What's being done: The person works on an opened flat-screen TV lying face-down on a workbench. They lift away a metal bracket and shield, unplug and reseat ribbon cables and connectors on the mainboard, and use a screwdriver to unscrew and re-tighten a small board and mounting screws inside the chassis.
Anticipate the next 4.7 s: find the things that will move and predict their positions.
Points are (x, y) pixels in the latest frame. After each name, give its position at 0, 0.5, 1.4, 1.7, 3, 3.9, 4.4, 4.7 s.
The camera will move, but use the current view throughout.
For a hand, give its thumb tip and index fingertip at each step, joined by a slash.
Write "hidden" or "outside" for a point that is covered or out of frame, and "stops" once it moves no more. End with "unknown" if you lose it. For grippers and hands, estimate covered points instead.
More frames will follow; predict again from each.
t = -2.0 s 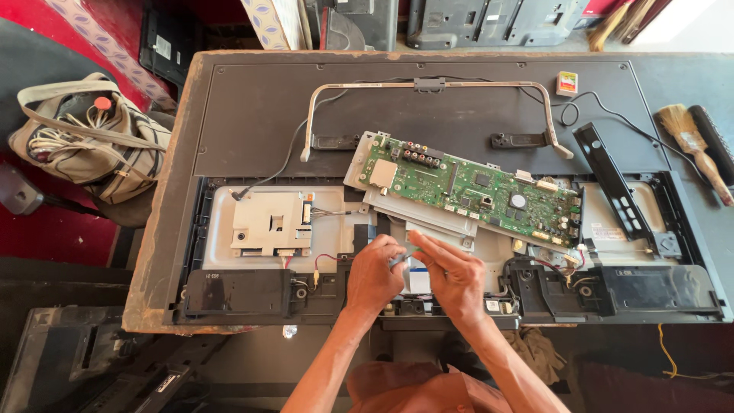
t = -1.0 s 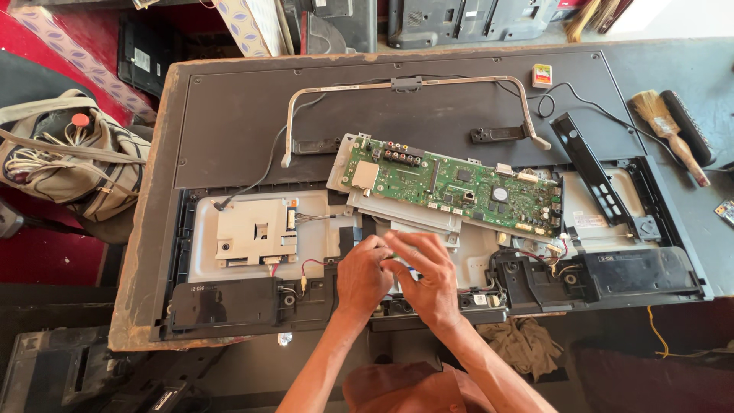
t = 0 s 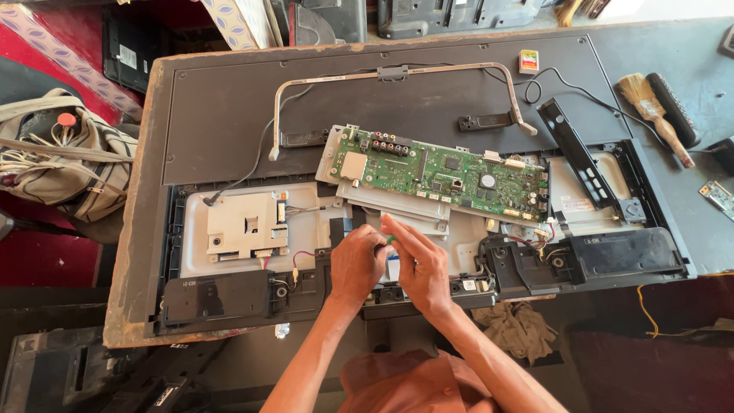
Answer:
green-handled screwdriver: (388, 242) (465, 233) (452, 233) (448, 232) (449, 230) (451, 230) (451, 229) (462, 230)
left hand: (389, 247)/(384, 245) (402, 244)/(403, 242) (412, 245)/(412, 244) (416, 245)/(417, 242) (443, 242)/(440, 246) stops
right hand: (396, 242)/(386, 219) (481, 230)/(486, 207) (461, 232)/(468, 211) (451, 233)/(460, 211) (460, 229)/(459, 204) (460, 231)/(462, 206) (463, 228)/(463, 207) (480, 224)/(484, 206)

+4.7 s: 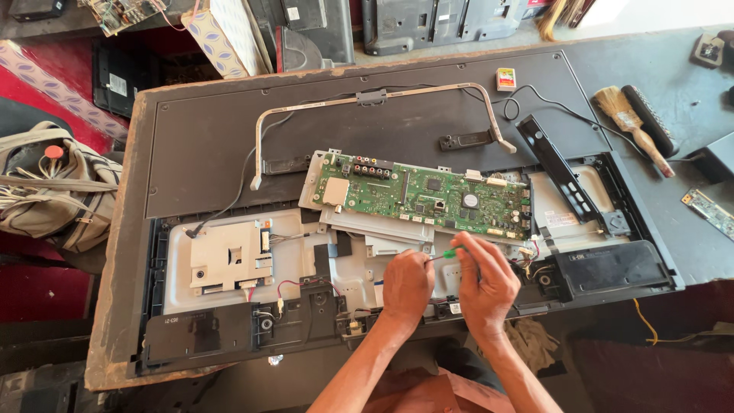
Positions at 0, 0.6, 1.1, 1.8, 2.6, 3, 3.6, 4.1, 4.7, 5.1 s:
green-handled screwdriver: (443, 256) (459, 254) (450, 257) hidden hidden hidden (447, 262) stops
small metal shield plate: (397, 245) (397, 245) (397, 245) (397, 245) (398, 264) stops
left hand: (432, 262)/(428, 265) (361, 255)/(370, 250) (345, 241)/(355, 237) (343, 231)/(355, 227) (346, 236)/(357, 231) stops
right hand: (461, 249)/(463, 232) (448, 254)/(442, 244) (429, 263)/(440, 244) (418, 271)/(440, 251) (424, 281)/(438, 256) (425, 282)/(442, 258) (426, 282)/(443, 257) (432, 278)/(447, 261) stops

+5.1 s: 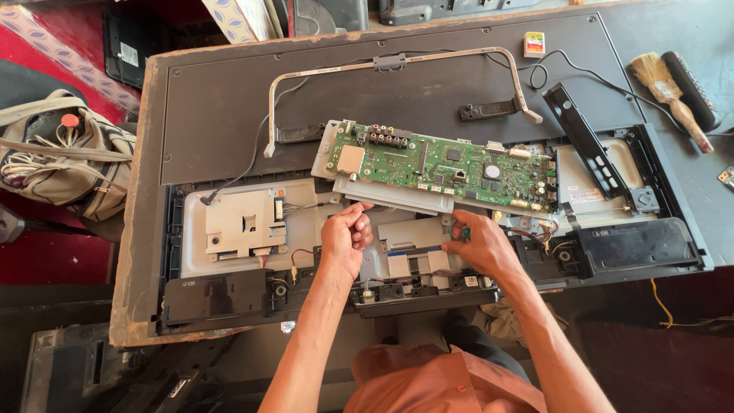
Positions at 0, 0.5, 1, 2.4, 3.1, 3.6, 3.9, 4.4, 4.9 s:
green-handled screwdriver: (466, 234) (466, 232) hidden hidden (456, 261) (482, 258) (458, 302) (433, 303) (482, 322)
small metal shield plate: (412, 233) (412, 232) (408, 230) (408, 230) (420, 228) (408, 253) (431, 247) (412, 247) (412, 247)
right hand: (443, 248)/(461, 236) (441, 247)/(454, 224) (420, 245)/(421, 226) (427, 244)/(427, 214) (401, 252)/(387, 218) (405, 251)/(403, 241) (454, 233)/(459, 222) (440, 253)/(447, 256) (468, 256)/(462, 247)

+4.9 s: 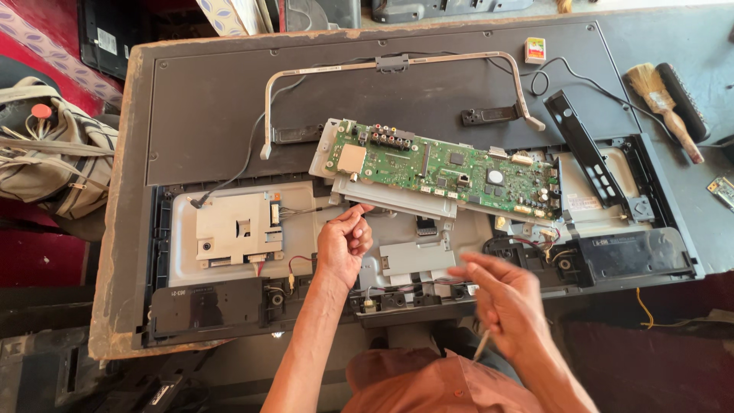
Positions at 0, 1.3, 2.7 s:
right hand: (473, 269)/(466, 258) (448, 258)/(447, 240) (450, 261)/(454, 242)

